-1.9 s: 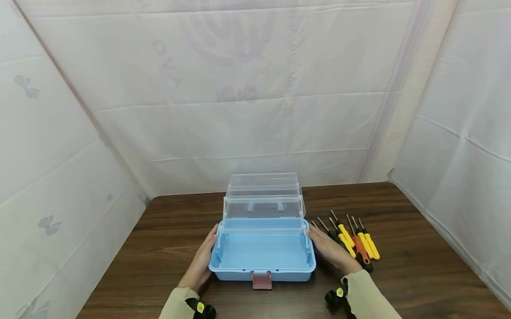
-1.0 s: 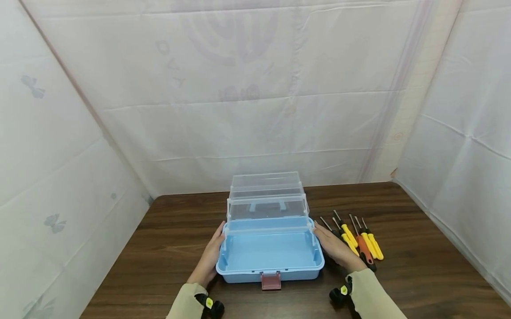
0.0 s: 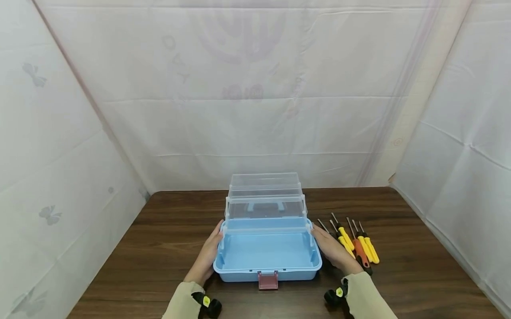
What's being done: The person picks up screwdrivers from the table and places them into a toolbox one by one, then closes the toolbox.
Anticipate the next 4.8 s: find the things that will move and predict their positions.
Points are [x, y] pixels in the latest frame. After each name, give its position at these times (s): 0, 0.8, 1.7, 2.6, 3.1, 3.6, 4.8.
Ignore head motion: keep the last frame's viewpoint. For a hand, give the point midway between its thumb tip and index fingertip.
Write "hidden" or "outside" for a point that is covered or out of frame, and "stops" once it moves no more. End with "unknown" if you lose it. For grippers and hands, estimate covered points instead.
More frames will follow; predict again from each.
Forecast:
right hand: [304, 226] [312, 225] [343, 227] [357, 239] [359, 245] [357, 249] [352, 257]

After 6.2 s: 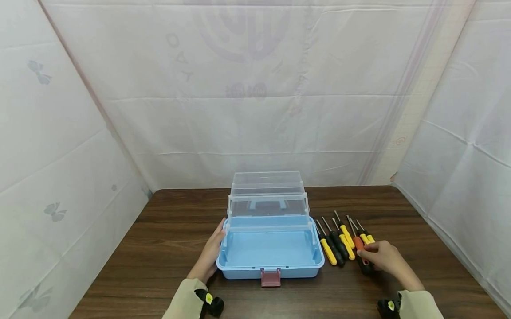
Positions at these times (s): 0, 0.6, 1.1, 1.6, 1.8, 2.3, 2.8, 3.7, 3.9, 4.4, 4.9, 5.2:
orange and black screwdriver: [359, 245] [359, 243] [358, 240] [357, 235] [355, 233] [352, 230] [347, 225] [335, 221] [333, 221] [325, 222] [315, 224] [310, 225]
right hand: [355, 252] [357, 251] [358, 247] [356, 242] [354, 241] [352, 238] [347, 234] [336, 229] [334, 229] [327, 230] [318, 231] [313, 232]

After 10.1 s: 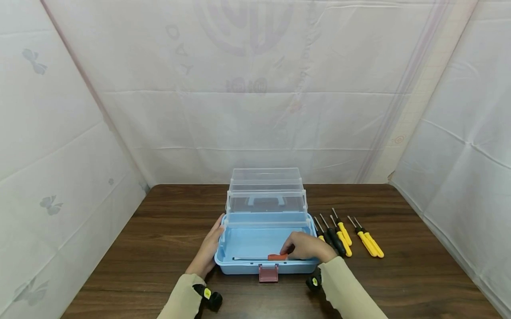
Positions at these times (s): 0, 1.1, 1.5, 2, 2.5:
right hand: [277, 260] [275, 257] [274, 252] [275, 245] [282, 233]

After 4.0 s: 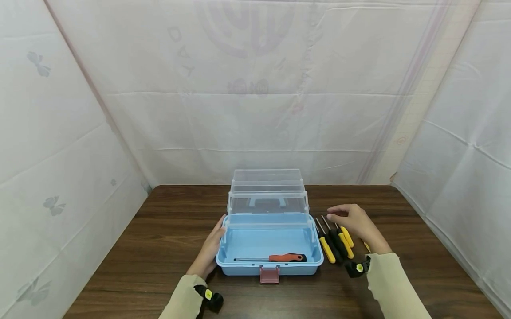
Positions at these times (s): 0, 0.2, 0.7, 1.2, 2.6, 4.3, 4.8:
right hand: [322, 216] [328, 217] [342, 220] [351, 223] [367, 235] [369, 242] [368, 241]

